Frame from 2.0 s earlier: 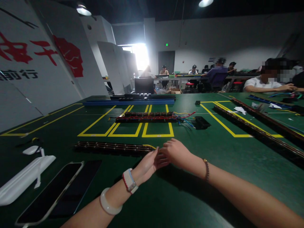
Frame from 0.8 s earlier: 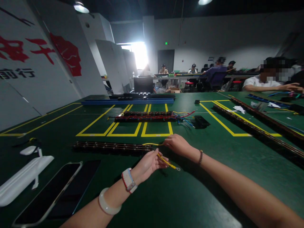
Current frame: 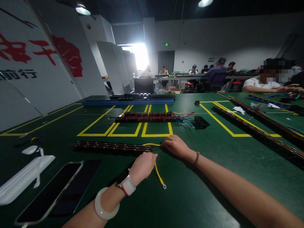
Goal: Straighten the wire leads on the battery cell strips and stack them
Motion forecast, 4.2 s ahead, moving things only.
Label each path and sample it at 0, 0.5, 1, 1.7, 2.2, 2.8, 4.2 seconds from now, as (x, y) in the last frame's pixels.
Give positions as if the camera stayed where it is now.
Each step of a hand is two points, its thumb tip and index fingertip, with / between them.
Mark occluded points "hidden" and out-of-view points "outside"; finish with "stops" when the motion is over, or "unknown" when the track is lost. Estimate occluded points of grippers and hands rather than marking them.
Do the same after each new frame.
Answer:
left hand: (161, 156)/(156, 164) (164, 154)/(162, 161) (164, 152)/(168, 160) (159, 150)/(160, 153) (159, 148)/(164, 152) (158, 149)/(162, 154) (163, 153)/(161, 167)
right hand: (165, 145)/(163, 145) (161, 159)/(158, 143) (163, 152)/(163, 151) (159, 157)/(160, 154) (166, 150)/(165, 150) (165, 148)/(164, 149) (161, 156)/(159, 150)

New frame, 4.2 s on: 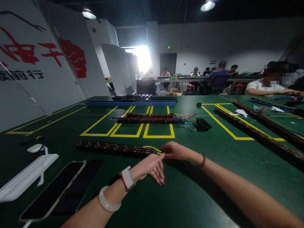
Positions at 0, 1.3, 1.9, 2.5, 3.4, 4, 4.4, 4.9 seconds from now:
left hand: (165, 155)/(163, 169) (160, 149)/(164, 153) (160, 151)/(163, 156) (159, 154)/(161, 169) (169, 157)/(167, 173) (167, 156)/(167, 170) (162, 152)/(168, 161) (158, 149)/(162, 154)
right hand: (163, 158)/(160, 151) (167, 157)/(165, 156) (166, 149)/(164, 150) (166, 152)/(167, 152) (170, 152)/(170, 154) (163, 157)/(160, 149) (163, 153)/(161, 153) (162, 158)/(159, 155)

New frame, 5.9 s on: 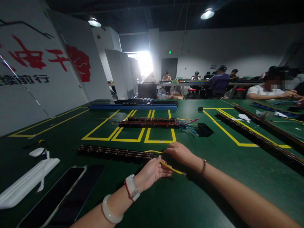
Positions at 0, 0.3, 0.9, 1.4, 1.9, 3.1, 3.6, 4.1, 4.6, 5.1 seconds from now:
right hand: (168, 154)/(166, 153) (167, 155)/(165, 154) (168, 154)/(164, 153) (168, 153)/(164, 152) (167, 151)/(166, 151) (167, 160)/(166, 160) (168, 165)/(164, 161) (169, 165)/(166, 162) (170, 152)/(171, 154) (168, 154)/(167, 154)

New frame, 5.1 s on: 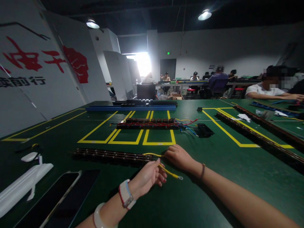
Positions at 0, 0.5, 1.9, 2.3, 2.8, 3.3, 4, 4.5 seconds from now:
left hand: (159, 159)/(163, 167) (162, 163)/(162, 173) (159, 158)/(166, 166) (160, 159)/(164, 165) (159, 156)/(165, 162) (158, 159)/(162, 164) (160, 162)/(165, 173) (164, 162)/(166, 176)
right hand: (167, 157)/(166, 157) (165, 159)/(163, 155) (164, 169)/(160, 165) (167, 169)/(159, 162) (168, 164)/(164, 160) (167, 157)/(164, 156) (164, 184)/(165, 170) (167, 166)/(164, 157)

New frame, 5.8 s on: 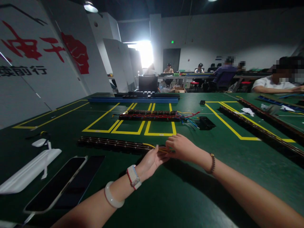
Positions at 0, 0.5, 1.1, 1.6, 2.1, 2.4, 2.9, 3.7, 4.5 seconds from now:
short dark cell strip with yellow wires: (117, 145) (118, 144) (116, 143) (115, 142) (115, 142) (115, 142) (114, 144) (112, 144) (141, 130)
left hand: (159, 146)/(165, 148) (160, 141)/(166, 145) (159, 145)/(162, 150) (161, 145)/(164, 150) (170, 151)/(173, 164) (172, 153)/(174, 165) (174, 159)/(173, 174) (180, 199)/(171, 202) (181, 198)/(171, 200)
right hand: (167, 155)/(168, 149) (170, 145)/(170, 146) (169, 143)/(168, 144) (168, 164)/(167, 154) (175, 150)/(169, 149) (172, 152)/(167, 153) (171, 164)/(172, 167) (154, 156)/(153, 140) (175, 130)/(177, 126)

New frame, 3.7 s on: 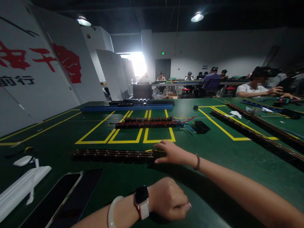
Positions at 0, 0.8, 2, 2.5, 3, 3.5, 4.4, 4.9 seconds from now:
short dark cell strip with yellow wires: (114, 155) (142, 137) (153, 130) stops
long dark cell strip with red and blue wires: (252, 133) (252, 133) hidden (272, 121) (229, 109) (140, 142) (123, 148) (133, 146)
left hand: (187, 207)/(178, 212) (188, 205)/(178, 209) (189, 207)/(180, 208) (189, 209)/(180, 207) (190, 210)/(179, 208) (189, 209)/(179, 206) (187, 176)/(187, 190) (185, 158)/(195, 167)
right hand: (156, 164)/(154, 147) (174, 135)/(175, 131) unknown

